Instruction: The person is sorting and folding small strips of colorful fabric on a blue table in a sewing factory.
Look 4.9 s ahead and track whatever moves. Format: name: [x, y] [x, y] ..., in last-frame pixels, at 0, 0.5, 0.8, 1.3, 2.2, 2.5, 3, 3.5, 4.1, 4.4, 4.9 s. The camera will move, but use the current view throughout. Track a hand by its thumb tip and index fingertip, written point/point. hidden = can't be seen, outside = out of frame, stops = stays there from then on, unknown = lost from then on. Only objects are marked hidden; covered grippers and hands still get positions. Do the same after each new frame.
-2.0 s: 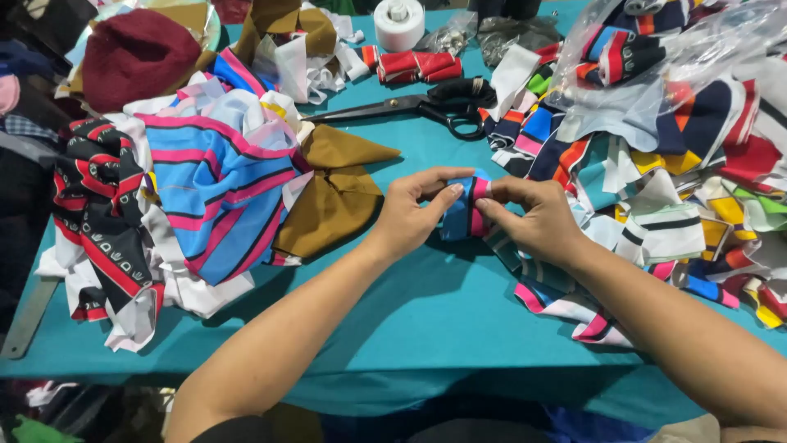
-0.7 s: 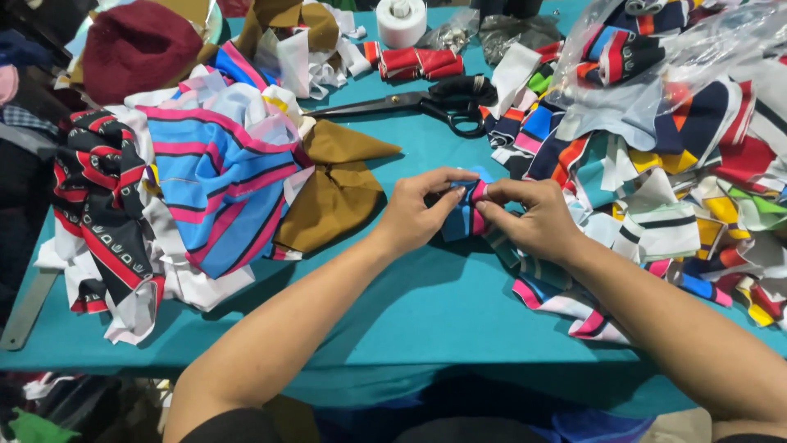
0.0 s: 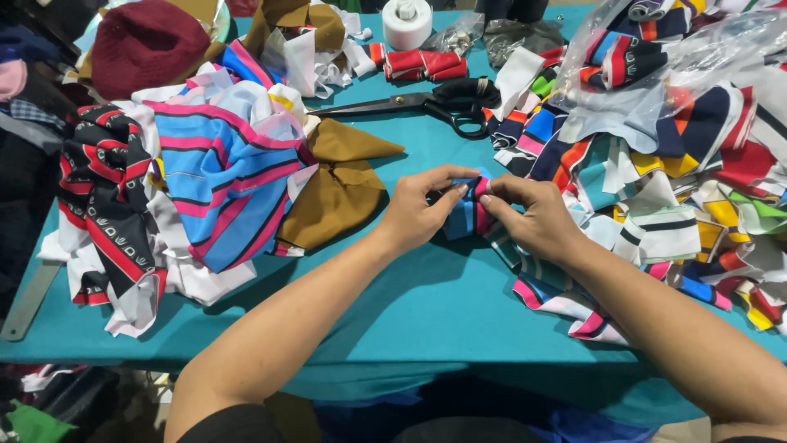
left hand: [464, 181]/[483, 168] [464, 180]/[482, 168] [464, 180]/[482, 171] [464, 183]/[483, 168] [462, 186]/[479, 168] [465, 185]/[480, 168] [465, 185]/[478, 172] [460, 177]/[473, 167] [457, 174]/[470, 166] [449, 194]/[471, 176] [479, 203]/[478, 172]
right hand: [485, 198]/[476, 201] [485, 199]/[475, 197] [484, 201]/[474, 200] [485, 197]/[477, 199] [484, 199]/[475, 201] [482, 198]/[476, 200] [490, 185]/[479, 187] [491, 187]/[482, 186] [493, 206]/[484, 173] [503, 205]/[513, 164] [478, 211]/[467, 185]

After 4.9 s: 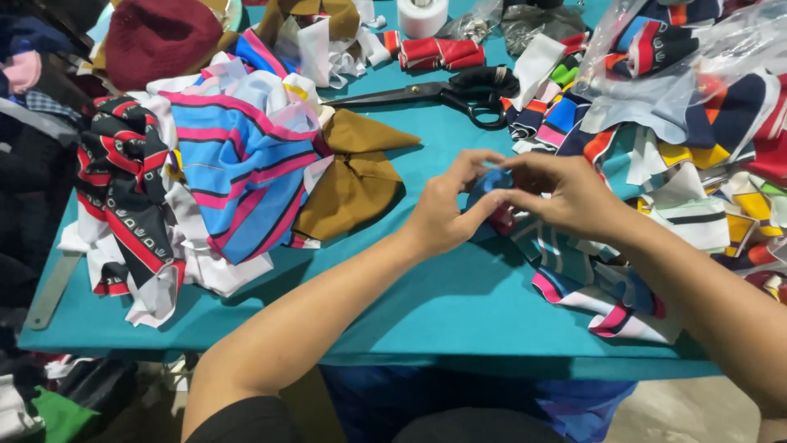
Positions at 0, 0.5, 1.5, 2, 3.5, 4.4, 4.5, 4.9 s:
blue and pink striped fabric strip: [494, 197] [550, 144] [502, 179] [504, 189] [494, 167] [485, 162] stops
left hand: [502, 194]/[502, 162] [493, 180]/[489, 185] [481, 187]/[485, 181] [484, 197]/[491, 190] [443, 131]/[447, 138] [444, 133]/[447, 142] [446, 132]/[448, 143] [452, 134]/[455, 142]
right hand: [501, 202]/[489, 176] [598, 122]/[600, 118] [525, 172]/[518, 158] [489, 198]/[488, 167] [514, 196]/[515, 179] [510, 171]/[512, 159] [512, 169]/[514, 158] [507, 172]/[509, 168]

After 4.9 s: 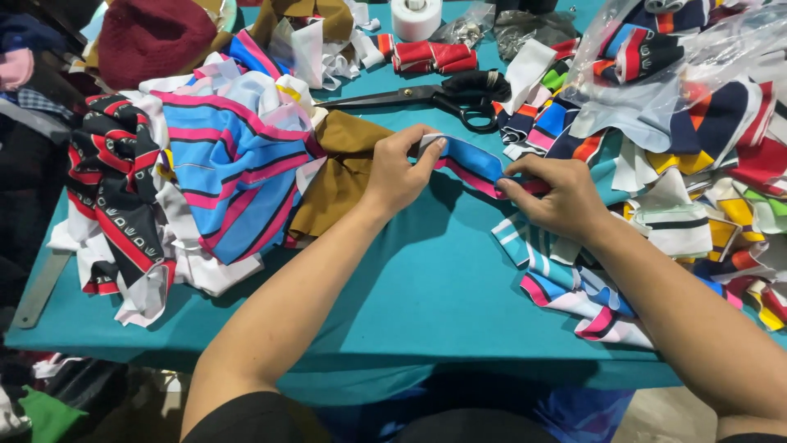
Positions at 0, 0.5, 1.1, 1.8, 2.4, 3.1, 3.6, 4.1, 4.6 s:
blue and pink striped fabric strip: [476, 166] [476, 167] [459, 151] [475, 159] [473, 183] [488, 199] [491, 195] [488, 195] [482, 191]
teal and white striped fabric strip: [529, 246] [529, 246] [529, 246] [529, 246] [529, 246] [529, 246] [529, 246] [529, 246] [574, 180]
white, pink and blue fabric scrap: [587, 308] [587, 308] [587, 308] [587, 308] [587, 308] [587, 308] [587, 308] [587, 308] [621, 314]
left hand: [442, 138]/[445, 145] [443, 139]/[445, 146] [395, 123]/[401, 132] [401, 141]/[394, 145] [456, 184]/[466, 175] [463, 191]/[462, 189] [465, 195]/[466, 194] [439, 168]/[440, 164] [461, 197]/[476, 206]
right hand: [497, 176]/[499, 172] [498, 175]/[500, 173] [503, 179]/[505, 162] [539, 165]/[542, 159] [504, 200]/[502, 178] [521, 197]/[522, 182] [532, 197]/[524, 189] [548, 308]/[523, 288] [561, 214]/[553, 200]

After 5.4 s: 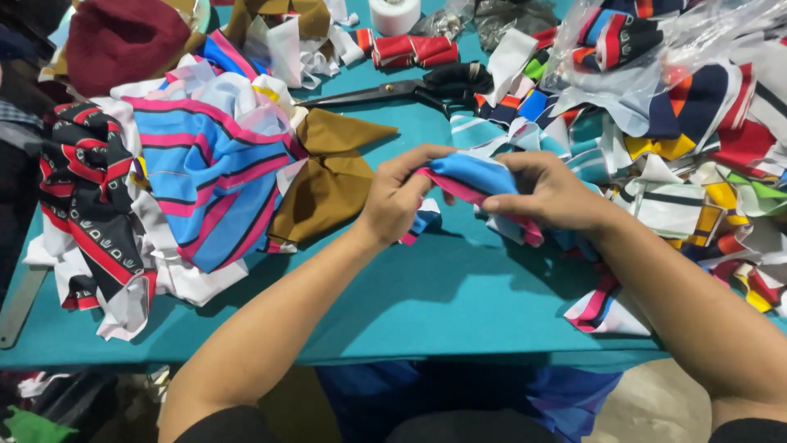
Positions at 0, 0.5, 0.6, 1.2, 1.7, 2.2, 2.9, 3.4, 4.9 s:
blue and pink striped fabric strip: [471, 178] [486, 186] [488, 194] [474, 182] [469, 194] [492, 197] [572, 146] [558, 141] [501, 198]
left hand: [431, 174]/[463, 160] [441, 211]/[477, 147] [471, 215]/[492, 153] [479, 204]/[477, 198] [472, 194]/[478, 178] [493, 179]/[509, 185] [582, 128]/[625, 107] [589, 66]/[622, 25] [492, 189]/[489, 182]
right hand: [475, 203]/[483, 192] [495, 168]/[497, 165] [489, 174]/[488, 166] [492, 181]/[482, 170] [485, 173]/[480, 165] [532, 157]/[513, 135] [598, 137]/[572, 157] [535, 159]/[517, 161] [508, 198]/[512, 227]

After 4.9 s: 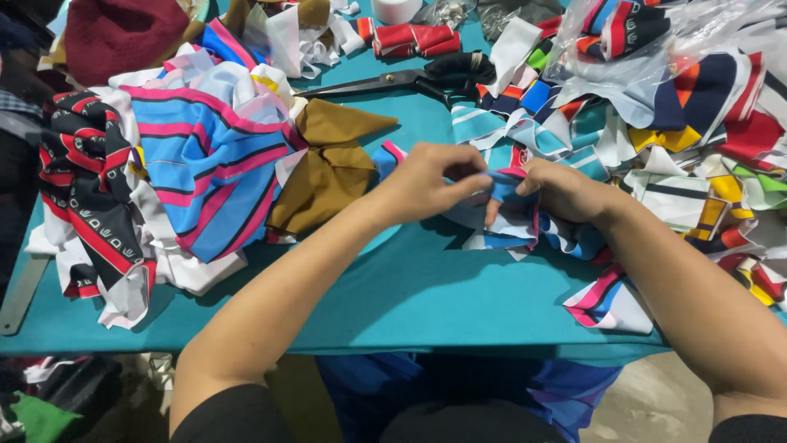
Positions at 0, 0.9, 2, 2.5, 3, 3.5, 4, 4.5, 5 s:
blue and pink striped fabric strip: [502, 191] [460, 189] [473, 195] [460, 196] [463, 176] [461, 168] [462, 186] [460, 187] [463, 192]
left hand: [492, 181]/[489, 174] [433, 189]/[452, 159] [458, 191]/[463, 179] [454, 194]/[459, 186] [419, 163]/[433, 163] [440, 151]/[449, 148] [478, 187]/[487, 182] [485, 199]/[481, 178] [487, 210]/[481, 158]
right hand: [509, 191]/[513, 221] [495, 193]/[476, 199] [500, 180]/[484, 186] [483, 201]/[477, 188] [503, 174]/[497, 177] [496, 164]/[496, 163] [488, 188]/[474, 175] [481, 209]/[456, 174] [491, 199]/[467, 151]

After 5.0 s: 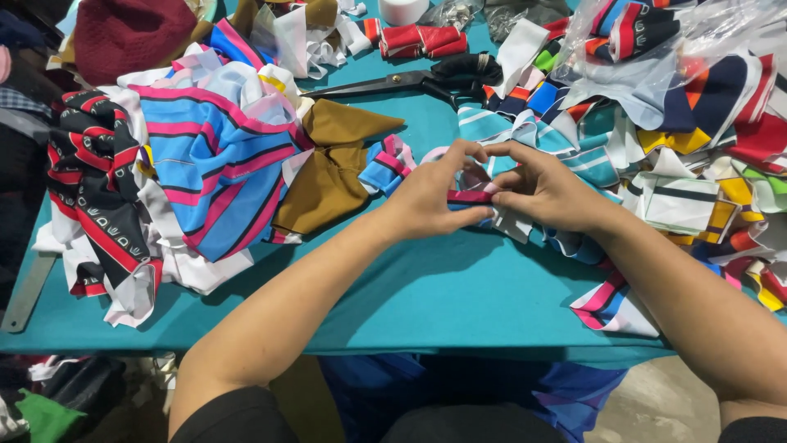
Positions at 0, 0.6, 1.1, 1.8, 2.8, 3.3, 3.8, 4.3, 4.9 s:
blue and pink striped fabric strip: [467, 193] [464, 183] [460, 182] [464, 191] [461, 181] [460, 182] [461, 181] [470, 172] [470, 175]
left hand: [491, 211]/[486, 160] [484, 194]/[466, 164] [476, 192]/[471, 182] [478, 204]/[477, 192] [480, 186]/[475, 176] [477, 183]/[485, 178] [481, 185]/[487, 173] [474, 177]/[478, 166] [476, 182]/[480, 168]
right hand: [495, 201]/[472, 152] [492, 188]/[476, 151] [485, 189]/[467, 156] [530, 188]/[538, 135] [484, 198]/[480, 181] [476, 182]/[475, 163] [488, 174]/[484, 168] [492, 171]/[481, 167] [488, 187]/[488, 180]

